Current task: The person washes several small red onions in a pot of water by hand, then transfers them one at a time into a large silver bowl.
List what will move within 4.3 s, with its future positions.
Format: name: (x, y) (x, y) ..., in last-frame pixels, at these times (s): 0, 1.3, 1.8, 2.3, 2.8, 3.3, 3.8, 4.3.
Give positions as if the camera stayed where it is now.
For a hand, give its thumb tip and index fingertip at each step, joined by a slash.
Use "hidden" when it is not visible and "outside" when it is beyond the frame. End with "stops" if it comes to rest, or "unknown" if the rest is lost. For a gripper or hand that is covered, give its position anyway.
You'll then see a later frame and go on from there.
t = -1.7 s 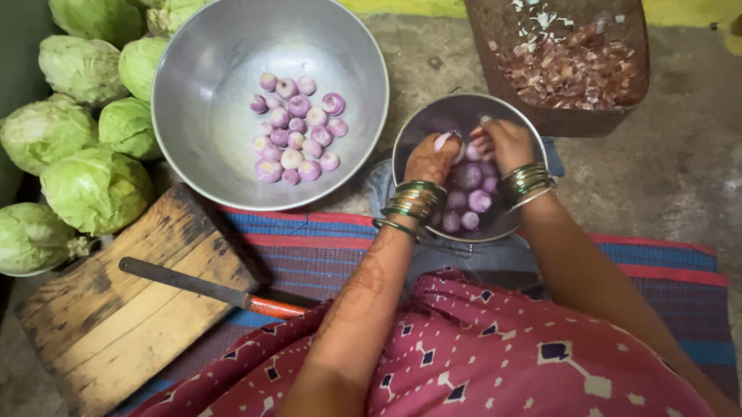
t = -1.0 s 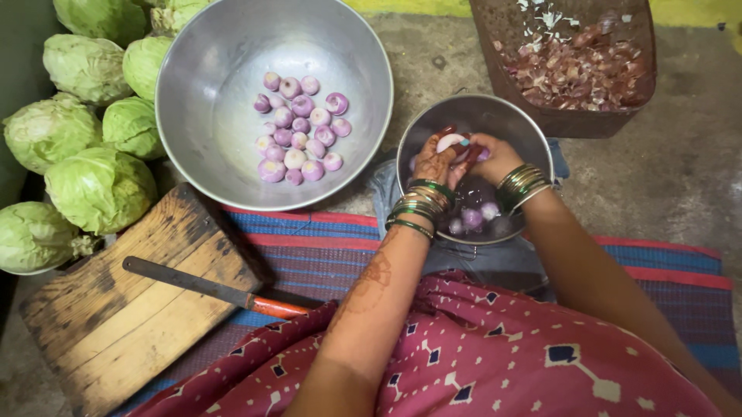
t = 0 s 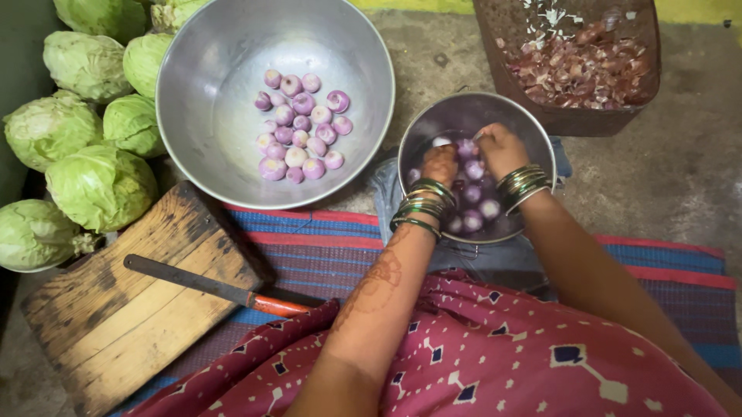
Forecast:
pale peeled red onion: (441, 144) hidden hidden hidden (340, 142) stops
dark purple peeled onion: hidden (478, 147) (467, 119) (344, 128) (248, 135) stops
purple peeled onion: hidden hidden hidden (462, 166) (479, 142) (436, 137) (446, 147) (442, 154)
left hand: (456, 147)/(459, 149) (484, 160)/(467, 151) (469, 133)/(455, 116) (315, 104)/(320, 100) (480, 146)/(470, 134) (442, 136)/(430, 128) (433, 126)/(447, 131) (434, 136)/(435, 140)
right hand: (480, 140)/(477, 137) (510, 112)/(495, 123) (465, 192)/(464, 177) (452, 183)/(447, 168) (493, 115)/(484, 144) (463, 176)/(465, 157) (472, 133)/(472, 150) (479, 124)/(469, 135)

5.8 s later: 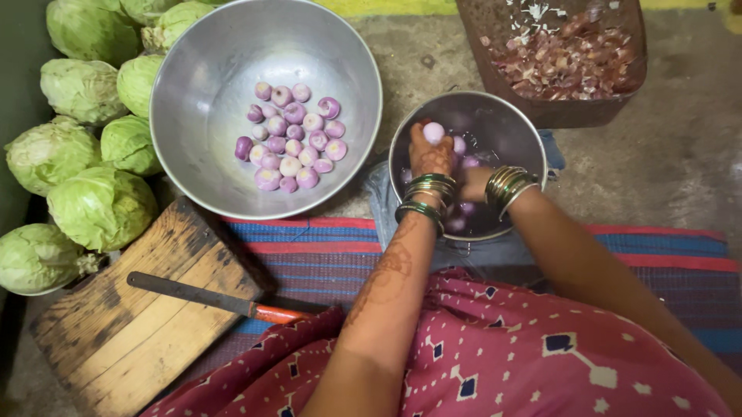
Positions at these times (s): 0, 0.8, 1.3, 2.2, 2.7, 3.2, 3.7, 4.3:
small pale pink onion: (434, 133) (281, 150) stops
light purple peeled onion: hidden (451, 159) (442, 148) (455, 149) (465, 151) (460, 147) (479, 152) (465, 149)
left hand: (448, 140)/(426, 122) (360, 101)/(351, 84) (433, 147)/(435, 142) (433, 140)/(453, 146) (428, 130)/(466, 148) (429, 130)/(468, 134) (459, 133)/(484, 145) (448, 134)/(467, 136)
right hand: (456, 200)/(455, 194) (460, 158)/(454, 141) (468, 139)/(464, 141) (460, 150)/(450, 160) (455, 162)/(458, 142) (467, 145)/(456, 125) (484, 130)/(473, 137) (476, 155)/(451, 131)

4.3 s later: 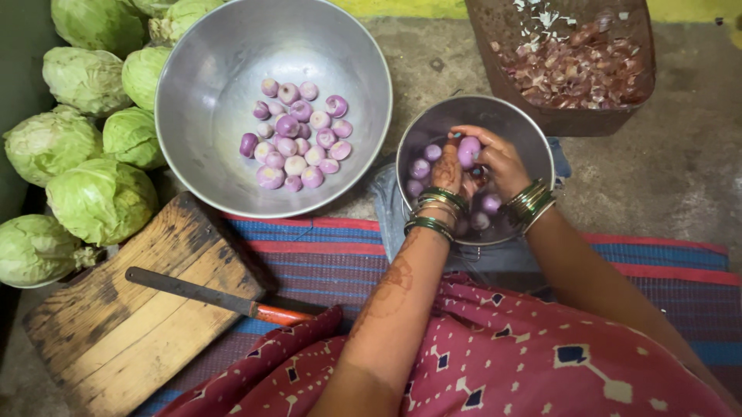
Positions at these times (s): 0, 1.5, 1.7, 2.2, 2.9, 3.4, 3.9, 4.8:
light purple peeled onion: (468, 151) (474, 144) (473, 148) (456, 152) (436, 150) hidden hidden hidden
small peeled red onion: hidden hidden hidden hidden hidden hidden (483, 161) (492, 139)
left hand: (451, 135)/(469, 138) (456, 141)/(473, 142) (462, 140)/(476, 138) (453, 152)/(442, 132) (450, 158)/(435, 132) (444, 191)/(438, 179) (461, 154)/(459, 149) (451, 141)/(445, 143)
right hand: (480, 156)/(456, 132) (470, 164)/(473, 126) (470, 164)/(473, 128) (470, 163)/(466, 160) (455, 195)/(453, 182) (461, 197)/(463, 171) (483, 125)/(472, 159) (474, 145)/(483, 131)

